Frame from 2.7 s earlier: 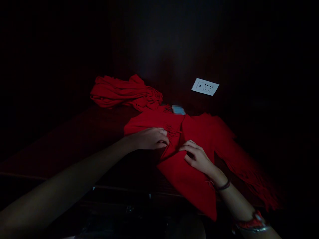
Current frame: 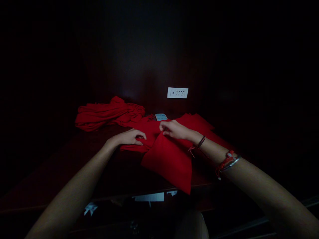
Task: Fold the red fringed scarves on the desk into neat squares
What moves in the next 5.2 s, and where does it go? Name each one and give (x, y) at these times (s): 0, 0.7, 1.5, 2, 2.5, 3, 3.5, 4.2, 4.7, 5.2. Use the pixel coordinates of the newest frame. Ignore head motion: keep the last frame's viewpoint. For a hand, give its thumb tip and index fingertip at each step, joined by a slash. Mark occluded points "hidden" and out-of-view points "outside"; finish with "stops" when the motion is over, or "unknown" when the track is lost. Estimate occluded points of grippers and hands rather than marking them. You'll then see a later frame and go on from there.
red fringed scarf: (162, 149) (160, 148) (166, 149) (172, 148) (169, 149) (169, 149) (173, 150) (181, 150) (175, 150) (162, 144)
left hand: (142, 144)/(145, 141) (139, 144)/(140, 142) (152, 144)/(151, 143) (158, 146)/(158, 139) (158, 144)/(152, 146) (156, 142)/(152, 145) (159, 145)/(152, 149) (162, 152)/(161, 146) (156, 138)/(151, 130) (143, 134)/(140, 131)
right hand: (165, 133)/(162, 133) (161, 135)/(159, 133) (160, 134)/(159, 133) (197, 145)/(196, 146) (189, 161)/(185, 153) (186, 158)/(184, 158) (200, 155)/(199, 157) (227, 146)/(224, 145) (204, 160)/(198, 153) (184, 164)/(173, 154)

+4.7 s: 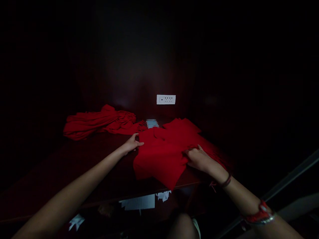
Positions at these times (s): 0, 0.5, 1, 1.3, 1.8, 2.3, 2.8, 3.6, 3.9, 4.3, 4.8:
red fringed scarf: (162, 154) (149, 148) (151, 150) (149, 151) (153, 149) (153, 148) (157, 151) (153, 146) (153, 150) (153, 152) (151, 147)
left hand: (144, 143)/(140, 135) (131, 140)/(129, 137) (120, 146)/(129, 138) (115, 139)/(121, 134) (151, 165)/(153, 164) (155, 165)/(161, 162) (147, 154)/(155, 150) (150, 161)/(159, 154) (150, 172)/(149, 166) (145, 170)/(145, 169) (153, 157)/(150, 160)
right hand: (188, 161)/(183, 155) (169, 166)/(159, 157) (170, 165)/(167, 158) (168, 161)/(166, 151) (171, 148)/(169, 143) (171, 153)/(169, 146) (171, 148)/(173, 141) (172, 154)/(174, 142) (175, 154)/(175, 144) (170, 150)/(171, 143) (170, 145)/(170, 138)

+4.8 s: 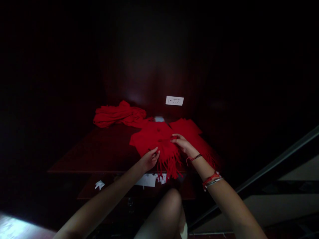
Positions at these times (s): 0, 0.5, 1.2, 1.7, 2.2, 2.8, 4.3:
red fringed scarf: (157, 141) (158, 141) (155, 144) (148, 141) (147, 144) (148, 146) (155, 151)
left hand: (158, 148)/(155, 150) (158, 148)/(155, 151) (148, 147)/(144, 148) (139, 145)/(135, 148) (134, 150)/(130, 150) (138, 160)/(137, 152) (150, 128)/(151, 127)
right hand: (172, 141)/(172, 135) (172, 144)/(171, 139) (166, 149)/(168, 139) (156, 148)/(159, 138) (157, 144)/(160, 137) (159, 156)/(161, 141) (161, 131)/(156, 128)

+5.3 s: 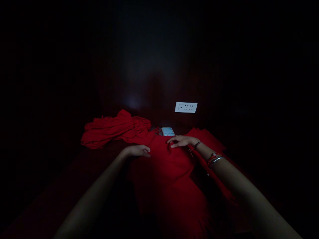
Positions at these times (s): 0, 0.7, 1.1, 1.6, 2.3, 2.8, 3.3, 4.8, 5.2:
red fringed scarf: (168, 176) (166, 177) (166, 177) (170, 184) (163, 182) (169, 180) (171, 182) (169, 184) (166, 183)
left hand: (152, 158)/(146, 155) (135, 165)/(136, 163) (134, 165)/(133, 161) (155, 162)/(156, 152) (153, 153)/(153, 145) (165, 134)/(164, 134) unknown
right hand: (173, 146)/(169, 145) (174, 146)/(174, 145) (174, 142)/(172, 140) (170, 173)/(168, 158) (173, 142)/(174, 141) (178, 146)/(178, 146) (182, 147)/(180, 143) (165, 148)/(169, 139) (171, 192)/(168, 173)

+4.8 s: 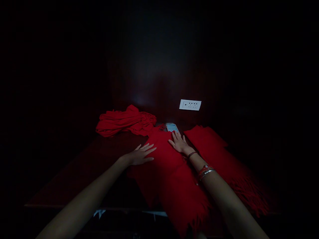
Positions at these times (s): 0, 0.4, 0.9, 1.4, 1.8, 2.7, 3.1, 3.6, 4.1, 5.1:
red fringed scarf: (170, 173) (168, 169) (170, 169) (173, 165) (175, 166) (175, 165) (177, 166) (173, 168) (174, 171) (172, 173)
right hand: (168, 140)/(172, 133) (172, 175)/(170, 161) (181, 179)/(181, 164) (177, 190)/(171, 177) (159, 192)/(158, 182) (167, 203)/(159, 191) (167, 183)/(160, 172) (175, 193)/(164, 182) (182, 145)/(183, 145) (177, 151)/(180, 149)

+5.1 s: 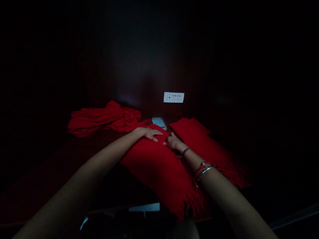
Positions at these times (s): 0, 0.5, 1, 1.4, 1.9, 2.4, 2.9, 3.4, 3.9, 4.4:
red fringed scarf: (159, 166) (161, 167) (162, 168) (162, 168) (160, 168) (163, 167) (165, 165) (235, 111) (199, 142) (194, 142)
left hand: (157, 142)/(163, 134) (158, 137)/(158, 134) (160, 133)/(162, 127) (145, 149)/(145, 139) (141, 149)/(140, 141) (135, 152)/(128, 146) (143, 143)/(143, 139) (197, 91)/(197, 87) unknown
right hand: (164, 143)/(167, 141) (167, 138)/(165, 137) (162, 139)/(163, 137) (155, 141)/(156, 134) (154, 147)/(159, 137) (164, 141)/(166, 139) (179, 140)/(177, 135) (263, 72)/(263, 69) (205, 113)/(204, 114) (202, 127)/(202, 127)

